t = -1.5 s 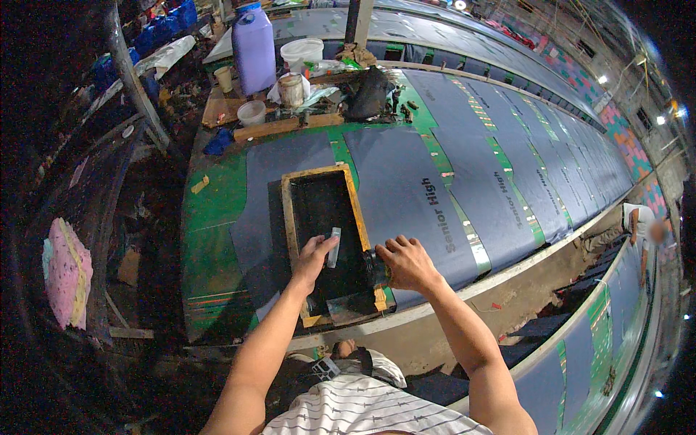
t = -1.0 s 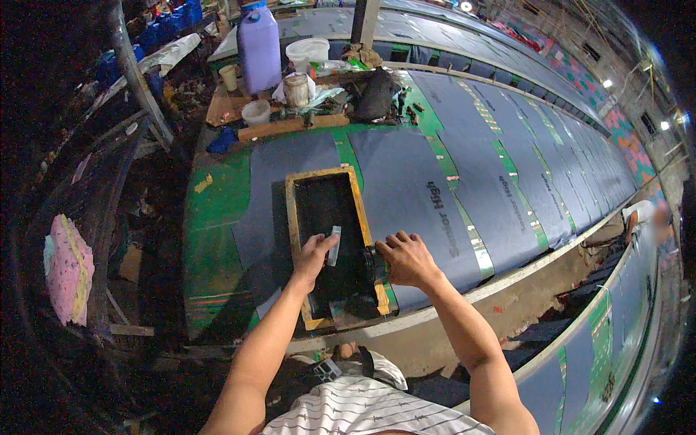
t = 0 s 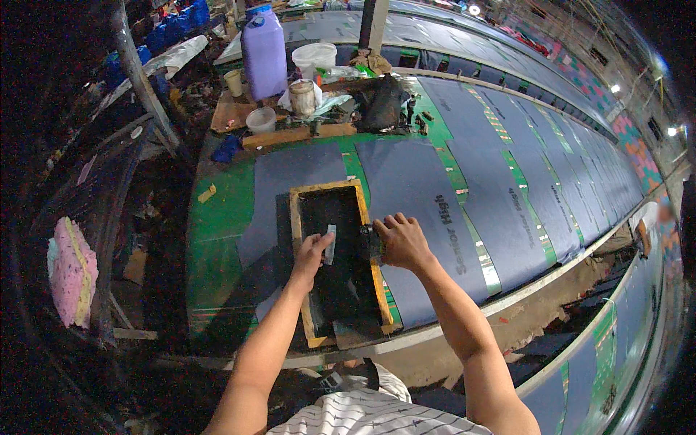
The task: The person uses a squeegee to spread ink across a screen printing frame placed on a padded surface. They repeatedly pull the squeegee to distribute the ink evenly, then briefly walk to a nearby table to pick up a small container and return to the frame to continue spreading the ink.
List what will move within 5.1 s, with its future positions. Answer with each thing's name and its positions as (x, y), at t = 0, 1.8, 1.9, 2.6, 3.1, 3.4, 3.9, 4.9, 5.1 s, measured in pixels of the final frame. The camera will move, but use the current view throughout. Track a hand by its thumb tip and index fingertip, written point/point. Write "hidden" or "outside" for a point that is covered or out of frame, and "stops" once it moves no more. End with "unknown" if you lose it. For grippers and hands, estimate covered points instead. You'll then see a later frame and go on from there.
black ink jar: (376, 244) (386, 292) (386, 293) (390, 293) (392, 290) (389, 287) (392, 285) (393, 279) (392, 278)
translucent jar lid: (329, 245) (331, 269) (331, 270) (331, 271) (350, 312) (352, 321) (352, 323) (358, 333) (369, 329)
left hand: (330, 235)/(326, 238) (329, 259)/(330, 257) (330, 259)/(330, 257) (331, 261)/(328, 256) (355, 317)/(352, 271) (365, 334)/(360, 271) (372, 333)/(358, 274) (374, 345)/(377, 289) (380, 337)/(380, 279)
right hand: (382, 254)/(377, 224) (387, 305)/(387, 275) (388, 306)/(387, 276) (396, 301)/(394, 275) (403, 309)/(405, 270) (396, 308)/(404, 268) (393, 306)/(410, 269) (392, 302)/(411, 265) (391, 299)/(410, 264)

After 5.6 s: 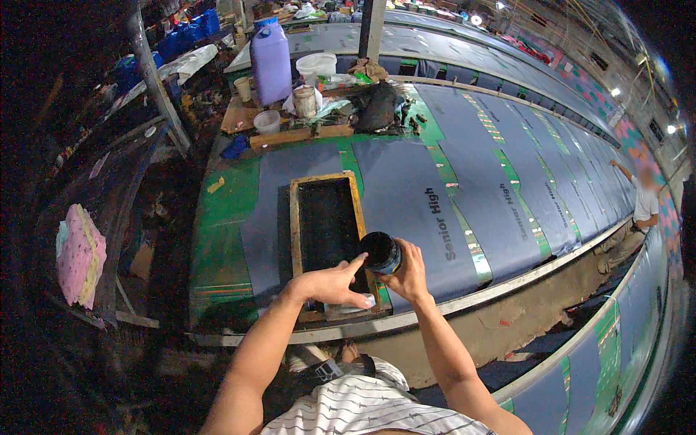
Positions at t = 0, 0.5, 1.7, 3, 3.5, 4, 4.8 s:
black ink jar: (382, 253) (382, 254) (251, 254) (215, 261) (213, 267) (206, 263) (206, 263)
translucent jar lid: (353, 302) (356, 294) (217, 239) (205, 250) (201, 253) (194, 256) (194, 256)
left hand: (361, 306)/(361, 252) (368, 309)/(368, 253) (220, 230)/(206, 212) (223, 254)/(211, 226) (219, 253)/(203, 228) (288, 259)/(291, 235) (298, 224)/(290, 208)
right hand: (381, 274)/(397, 238) (381, 276)/(398, 240) (258, 277)/(274, 234) (219, 277)/(230, 247) (224, 280)/(234, 247) (338, 257)/(343, 243) (369, 254)/(366, 232)

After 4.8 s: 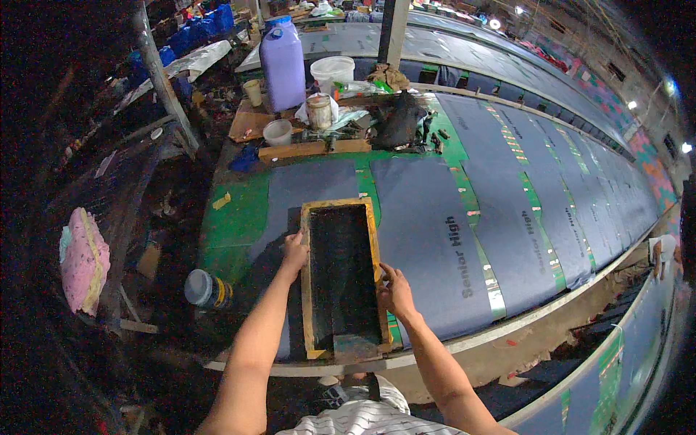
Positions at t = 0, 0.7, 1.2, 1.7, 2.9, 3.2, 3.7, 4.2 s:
flat ink-stained squeegee: (357, 347) (357, 347) (357, 347) (357, 347) (357, 347) (353, 347) (354, 324) (363, 331)
left hand: (310, 248)/(302, 229) (295, 249)/(296, 226) (299, 259)/(305, 241) (302, 256)/(307, 232) (299, 305)/(296, 285) (312, 284)/(293, 267) (312, 285)/(292, 270) (313, 286)/(287, 268)
right hand: (384, 287)/(381, 264) (382, 289)/(383, 266) (383, 290)/(384, 266) (387, 290)/(387, 268) (372, 310)/(377, 295) (364, 369)/(358, 346) (368, 331)/(370, 322) (369, 348)/(364, 334)

